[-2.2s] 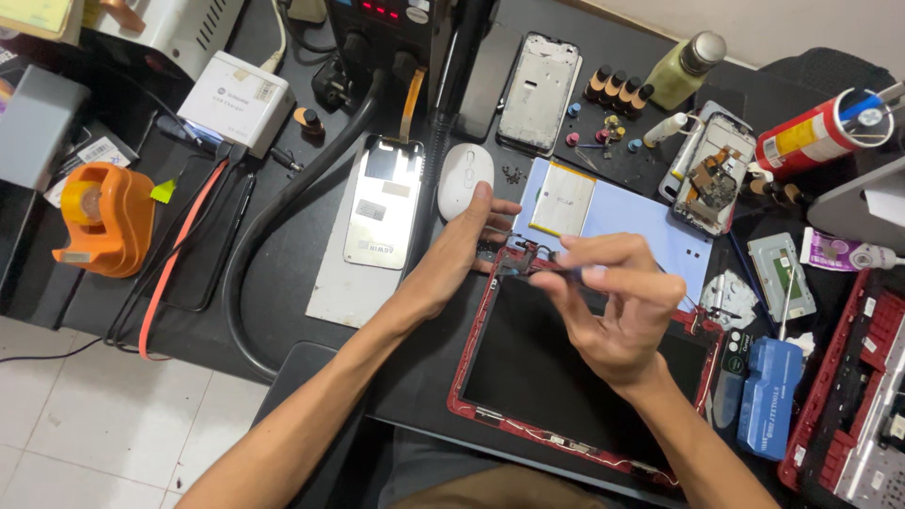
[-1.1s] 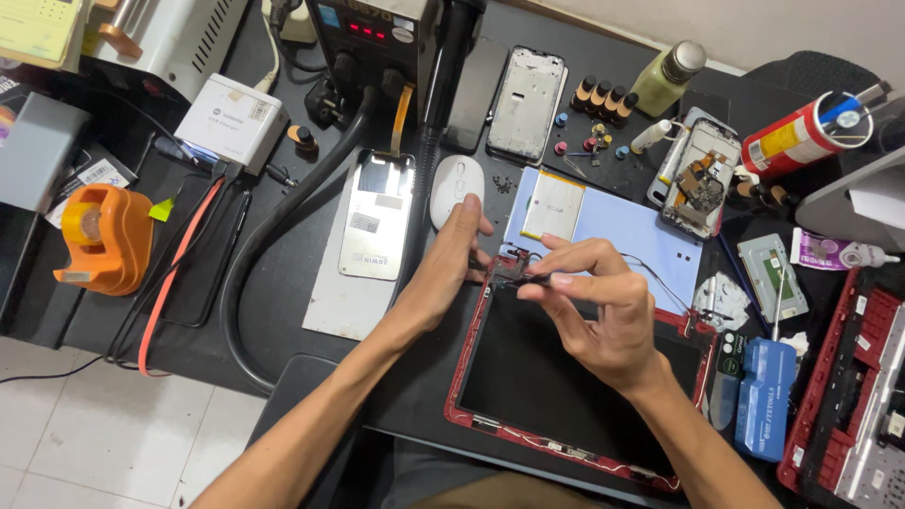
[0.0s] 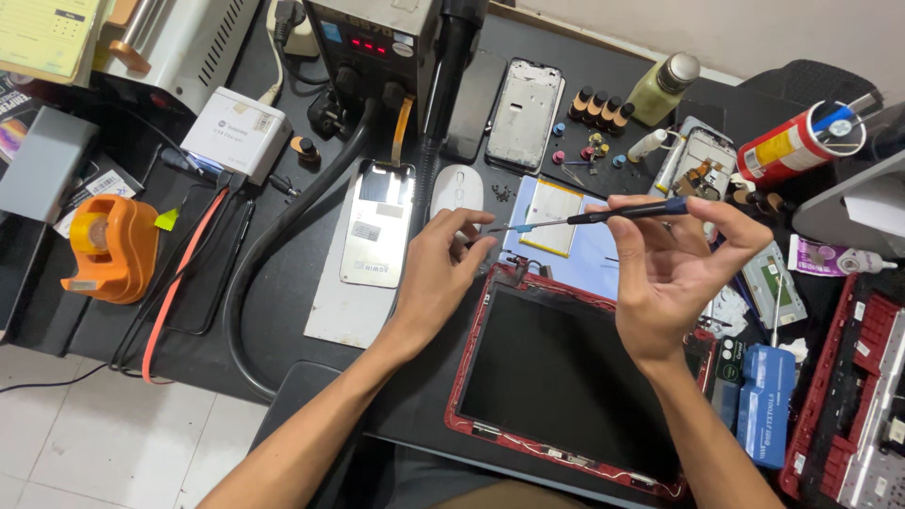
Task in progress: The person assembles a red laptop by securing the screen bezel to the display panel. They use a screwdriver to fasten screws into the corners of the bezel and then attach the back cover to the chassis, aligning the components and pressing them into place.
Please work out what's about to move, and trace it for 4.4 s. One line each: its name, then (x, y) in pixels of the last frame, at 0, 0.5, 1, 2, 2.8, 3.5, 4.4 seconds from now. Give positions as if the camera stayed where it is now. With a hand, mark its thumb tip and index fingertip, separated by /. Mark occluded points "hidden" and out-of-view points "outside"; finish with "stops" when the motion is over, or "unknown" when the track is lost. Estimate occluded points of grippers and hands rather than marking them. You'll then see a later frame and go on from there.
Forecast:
black precision screwdriver with blue cap: (591, 216) (623, 231) (635, 227) (548, 248) (535, 255) (546, 266) (526, 245)
left hand: (493, 242)/(489, 219) (493, 243)/(500, 244) (486, 235)/(495, 250) (478, 224)/(482, 245) (482, 228)/(491, 248) (481, 228)/(495, 245) (474, 221)/(492, 239)
right hand: (622, 220)/(691, 219) (660, 232)/(743, 230) (665, 225)/(753, 217) (557, 260)/(589, 237) (542, 266)/(565, 249) (524, 276)/(581, 251) (532, 258)/(558, 236)

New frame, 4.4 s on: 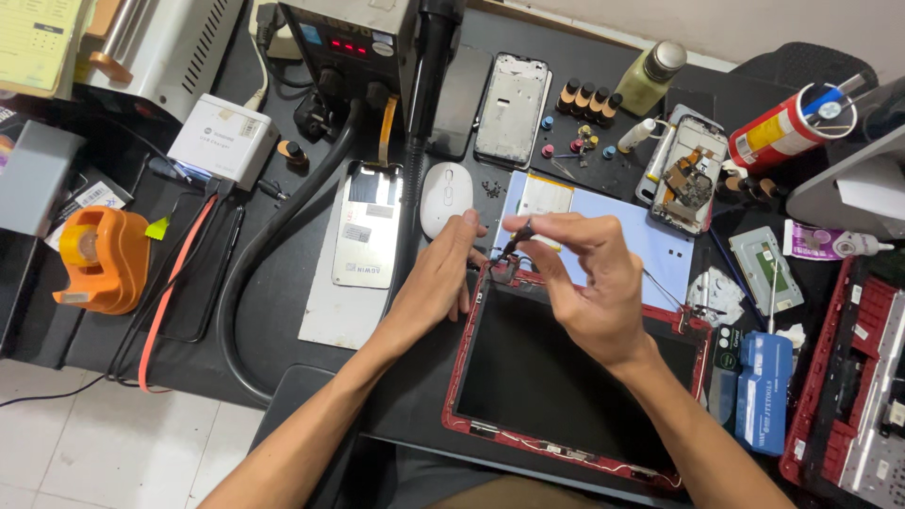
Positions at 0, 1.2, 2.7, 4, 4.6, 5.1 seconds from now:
black precision screwdriver with blue cap: (515, 240) (566, 210) (861, 366) (737, 317) (759, 332) (747, 323)
left hand: (464, 219)/(484, 235) (481, 237)/(474, 224) (685, 335)/(674, 350) (642, 382)/(661, 336) stops
right hand: (522, 253)/(545, 230) (594, 216)/(657, 203) outside (772, 328)/(816, 327) (764, 336)/(847, 341) (754, 324)/(825, 327)

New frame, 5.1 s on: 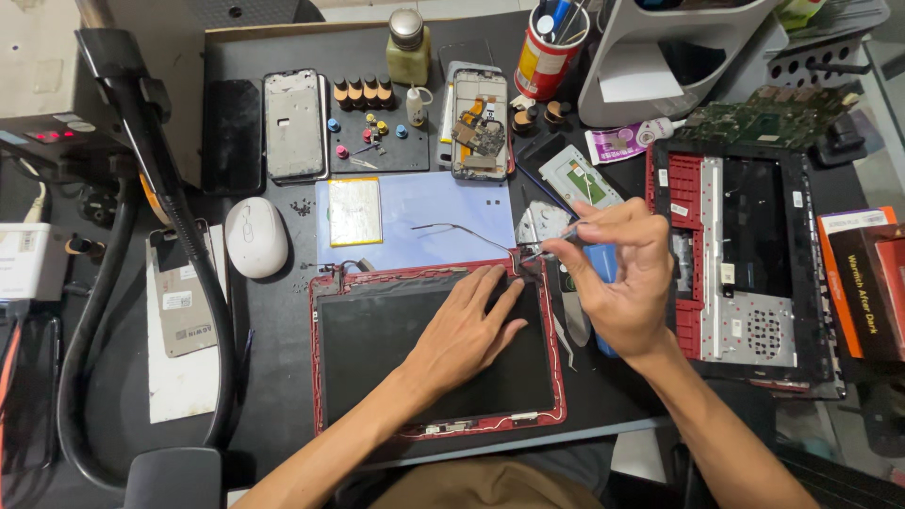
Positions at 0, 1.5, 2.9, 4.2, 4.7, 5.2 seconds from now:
black Acer screen bezel: (738, 260) (738, 260) (738, 260) (753, 255) (845, 353) (522, 278)
black precision screwdriver with blue cap: (557, 242) (590, 331) (572, 327) stops
left hand: (520, 326)/(515, 281) (451, 347)/(446, 287) (403, 359)/(373, 308) (346, 349)/(366, 293) (361, 375)/(381, 338) (302, 256)/(307, 247)
right hand: (547, 243)/(591, 224) (584, 376)/(587, 348) (528, 438)/(524, 395) (679, 315)/(714, 273) (802, 390)/(818, 323) (610, 396)/(598, 336)

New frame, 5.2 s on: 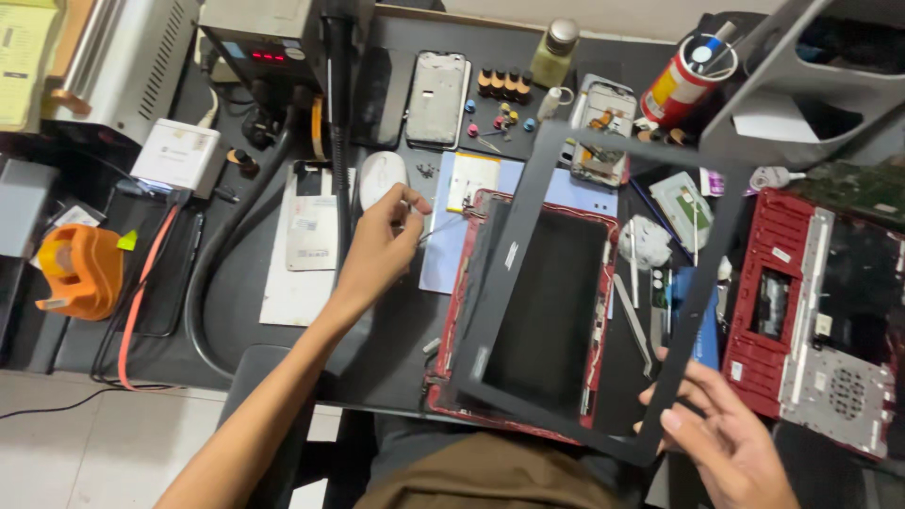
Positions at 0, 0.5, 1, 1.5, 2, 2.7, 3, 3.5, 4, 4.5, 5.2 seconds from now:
red laptop lid with display panel: (529, 317) (529, 311) (530, 310) (527, 312) (524, 310) (522, 314) (528, 313) (527, 323) (522, 340) (517, 351) (507, 349)
black Acer screen bezel: (601, 290) (548, 319) (545, 323) (544, 318) (531, 312) (525, 314) (529, 316) (527, 323) (522, 339) (518, 349) (508, 348)
left hand: (426, 215)/(430, 209) (455, 212)/(453, 194) (462, 221)/(466, 205) (463, 221)/(466, 207) (470, 224)/(466, 205) (478, 205)/(460, 199) (472, 203)/(459, 204) (464, 208)/(448, 205) (471, 231)/(467, 232) (486, 248)/(476, 247) (514, 238)/(502, 242)
right hand: (674, 417)/(669, 360) (626, 412)/(611, 376) (622, 412)/(609, 377) (616, 415)/(620, 358) (607, 394)/(626, 344) (600, 220)/(608, 196) (633, 212)/(624, 201) (606, 237)/(603, 222) (611, 247)/(597, 246) (593, 260)/(588, 270) (583, 264)/(580, 274)

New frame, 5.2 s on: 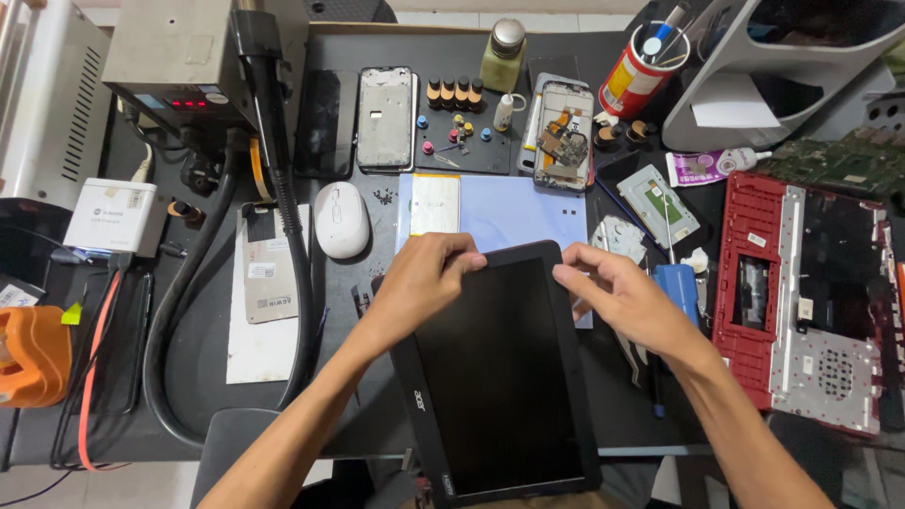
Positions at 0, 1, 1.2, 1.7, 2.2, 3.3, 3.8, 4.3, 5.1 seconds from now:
red laptop lid with display panel: (488, 375) (499, 337) (504, 327) (493, 343) (509, 333) (478, 322) (471, 319) (475, 317) (497, 315)
black Acer screen bezel: (488, 375) (499, 337) (504, 330) (493, 346) (509, 338) (475, 327) (468, 324) (474, 321) (497, 315)
left hand: (482, 256)/(471, 261) (436, 211)/(434, 230) (394, 229)/(397, 238) (452, 334)/(439, 308) (494, 341)/(479, 313) (620, 347)/(612, 346) (618, 341)/(613, 339) (546, 342)/(570, 289) (382, 338)/(379, 339)
right hand: (557, 274)/(555, 284) (555, 331)/(562, 305) (573, 320)/(584, 297) (548, 359)/(549, 325) (536, 353)/(535, 318) (641, 361)/(633, 339) (610, 366)/(609, 350) (593, 364)/(592, 351) (606, 401)/(634, 397)

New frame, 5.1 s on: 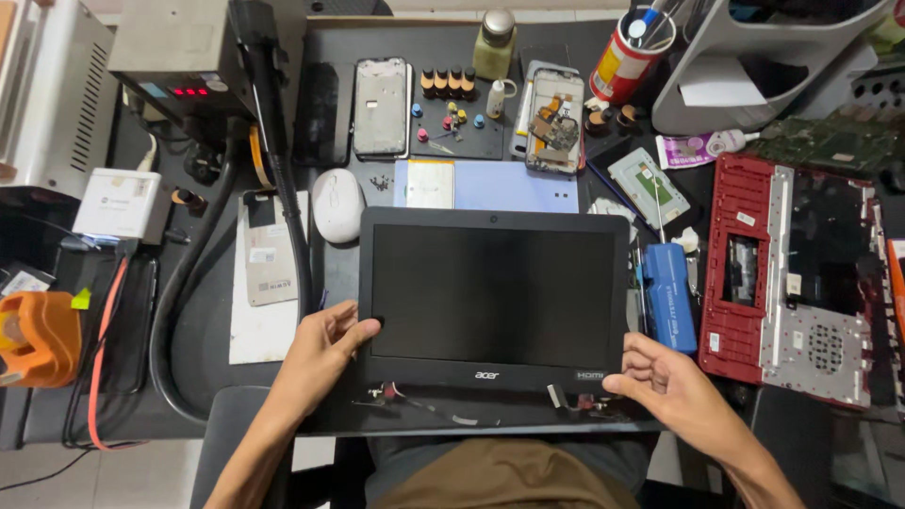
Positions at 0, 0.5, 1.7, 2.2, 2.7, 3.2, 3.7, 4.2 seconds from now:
red laptop lid with display panel: (493, 298) (490, 392) (510, 281) (486, 266) (482, 272) (504, 271) (514, 273) (516, 266)
black Acer screen bezel: (493, 298) (490, 392) hidden hidden hidden hidden hidden hidden
left hand: (381, 322)/(378, 324) (378, 415)/(360, 432) (472, 321)/(407, 247) (587, 238)/(578, 229) (563, 269)/(580, 247) (480, 260)/(494, 250) (411, 245)/(425, 241) (391, 232)/(354, 188)
right hand: (602, 381)/(629, 377) (628, 470)/(621, 429) (661, 273)/(662, 265) (634, 241)/(638, 226) (640, 253)/(645, 246) (638, 247)/(640, 239) (644, 243)/(650, 236) (652, 241)/(661, 240)

